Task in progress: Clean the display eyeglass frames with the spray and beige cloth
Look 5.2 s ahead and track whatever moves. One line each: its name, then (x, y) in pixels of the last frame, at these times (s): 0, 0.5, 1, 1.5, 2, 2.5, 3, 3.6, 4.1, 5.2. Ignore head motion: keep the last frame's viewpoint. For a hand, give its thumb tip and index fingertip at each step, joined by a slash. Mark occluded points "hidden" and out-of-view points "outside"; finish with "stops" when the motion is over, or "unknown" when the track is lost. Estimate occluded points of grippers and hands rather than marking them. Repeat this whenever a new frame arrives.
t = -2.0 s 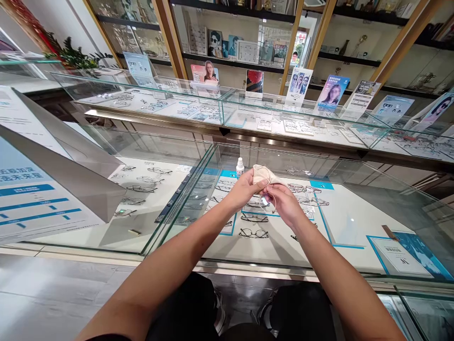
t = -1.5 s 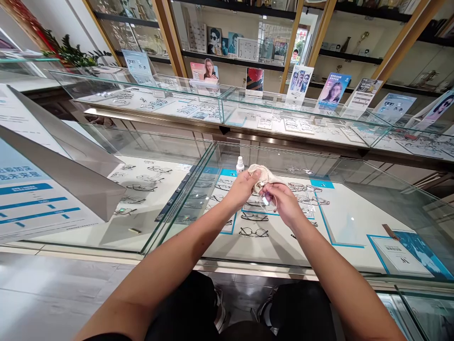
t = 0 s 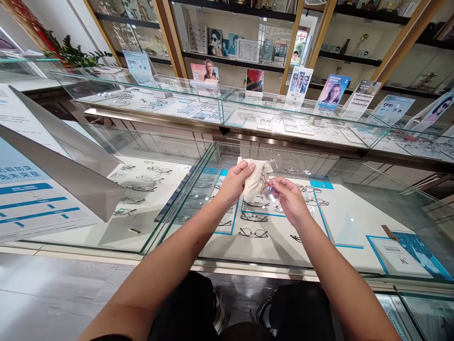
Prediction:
beige cleaning cloth: (255, 179) (254, 180) (256, 183) (255, 184) (258, 184) (259, 184) (258, 186) (258, 188) (254, 177) (243, 212)
thin metal eyeglasses with tag: (268, 180) (268, 181) (268, 180) (269, 179) (268, 180) (268, 181) (266, 181) (265, 180) (273, 175) (253, 191)
left hand: (255, 166)/(253, 173) (256, 172)/(255, 167) (264, 178)/(254, 170) (266, 175)/(262, 177) (267, 177)/(270, 176) (268, 183)/(269, 178) (261, 171)/(265, 180) (260, 169)/(263, 180) (245, 155)/(256, 161) (257, 194)/(252, 202)
right hand: (273, 182)/(271, 185) (273, 182)/(271, 184) (269, 185)/(268, 189) (268, 185)/(266, 189) (267, 188)/(265, 192) (264, 191)/(262, 194) (264, 190)/(262, 195) (262, 192)/(262, 197) (280, 181)/(275, 183) (270, 195)/(260, 194)

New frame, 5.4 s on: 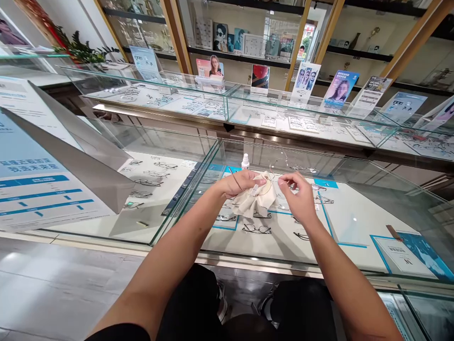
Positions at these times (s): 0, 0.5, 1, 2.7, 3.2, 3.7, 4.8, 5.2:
beige cleaning cloth: (255, 196) (263, 200) (273, 196) (265, 185) (265, 180) (265, 183) (265, 200) (265, 200)
thin metal eyeglasses with tag: (264, 180) (267, 186) (273, 185) (302, 165) (295, 170) (285, 177) (286, 165) (282, 168)
left hand: (269, 184)/(266, 190) (283, 195)/(275, 192) (281, 183)/(277, 190) (269, 176)/(268, 174) (264, 172)/(268, 170) (265, 171)/(270, 172) (273, 179)/(269, 165) (278, 186)/(274, 162)
right hand: (281, 181)/(279, 182) (277, 179)/(276, 184) (283, 175)/(281, 181) (305, 166)/(301, 169) (298, 168)/(293, 173) (286, 175)/(287, 182) (307, 166)/(305, 170) (300, 169)/(297, 170)

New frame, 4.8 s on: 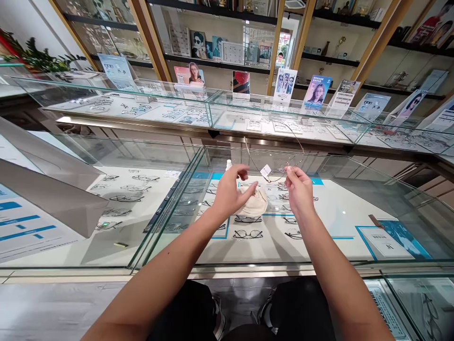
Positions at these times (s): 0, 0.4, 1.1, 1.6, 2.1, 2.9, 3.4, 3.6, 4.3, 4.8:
thin metal eyeglasses with tag: (268, 169) (265, 172) (263, 170) (270, 172) (276, 183) (261, 211) (267, 251) (283, 268) hidden hidden
left hand: (256, 183)/(251, 170) (262, 190)/(256, 166) (259, 187)/(259, 168) (258, 189)/(264, 173) (278, 214)/(288, 195) (223, 207)/(238, 187) (215, 268)/(223, 263) (196, 284)/(212, 253) unknown
right hand: (287, 167)/(287, 172) (281, 171)/(279, 172) (280, 172)/(274, 174) (292, 167)/(288, 171) (287, 167)/(273, 170) (292, 211)/(279, 197) (329, 268)/(303, 265) (363, 284)/(340, 263) unknown

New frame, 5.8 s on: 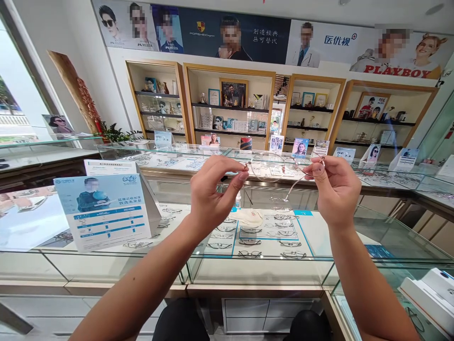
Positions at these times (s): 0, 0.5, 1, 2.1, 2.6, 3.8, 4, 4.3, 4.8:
thin metal eyeglasses with tag: (279, 170) (275, 172) (276, 173) (261, 183) (257, 191) (257, 195) stops
left hand: (246, 174)/(247, 175) (240, 169)/(235, 166) (241, 171)/(238, 171) (243, 181)/(245, 181) (245, 192)/(245, 192) (247, 195)/(247, 194) stops
right hand: (315, 167)/(314, 163) (314, 177)/(315, 174) (310, 175)/(309, 173) (279, 181)/(277, 179) (274, 189)/(272, 187) (272, 191)/(270, 191) stops

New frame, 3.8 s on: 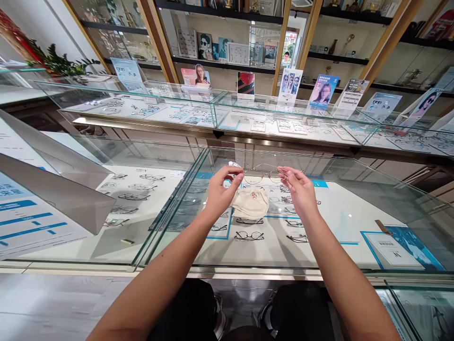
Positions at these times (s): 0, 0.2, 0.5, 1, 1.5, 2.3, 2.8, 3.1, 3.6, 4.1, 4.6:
thin metal eyeglasses with tag: (261, 175) (260, 177) (260, 176) (260, 177) (261, 179) (260, 180) (260, 183) (259, 185) (261, 186) (259, 193) (259, 188)
left hand: (243, 176)/(243, 172) (243, 175)/(244, 171) (243, 175)/(244, 171) (243, 175)/(245, 170) (243, 174)/(246, 171) (241, 180)/(250, 174) (248, 182)/(250, 181) (251, 184)/(250, 184) (252, 185)/(255, 186) (260, 197)/(261, 193) (256, 186)/(254, 185)
right hand: (289, 171)/(284, 168) (289, 172)/(283, 169) (288, 172)/(283, 170) (286, 173)/(281, 171) (283, 174)/(278, 173) (285, 174)/(281, 174) (282, 174)/(279, 175) (283, 175)/(280, 174) (281, 176)/(277, 176) (273, 185)/(268, 182) (277, 182)/(273, 177)

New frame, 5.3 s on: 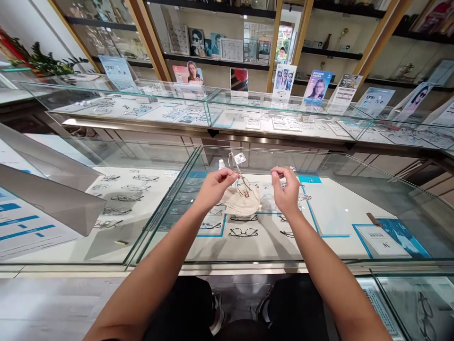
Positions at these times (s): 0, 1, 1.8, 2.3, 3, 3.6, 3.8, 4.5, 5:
thin metal eyeglasses with tag: (239, 177) (296, 168) (295, 168) (285, 177) (275, 172) (275, 171) (271, 171) (294, 170) (295, 169)
left hand: (239, 175)/(237, 182) (288, 167)/(285, 171) (287, 173)/(285, 178) (282, 171)/(277, 177) (271, 176)/(270, 179) (270, 175)/(269, 179) (268, 173)/(267, 176) (287, 170)/(284, 173) (288, 173)/(284, 175)
right hand: (276, 174)/(271, 172) (254, 182)/(261, 197) (256, 181)/(262, 197) (298, 159)/(299, 160) (285, 168)/(281, 168) (283, 167)/(278, 168) (290, 164)/(284, 168) (255, 184)/(267, 202) (252, 183)/(263, 200)

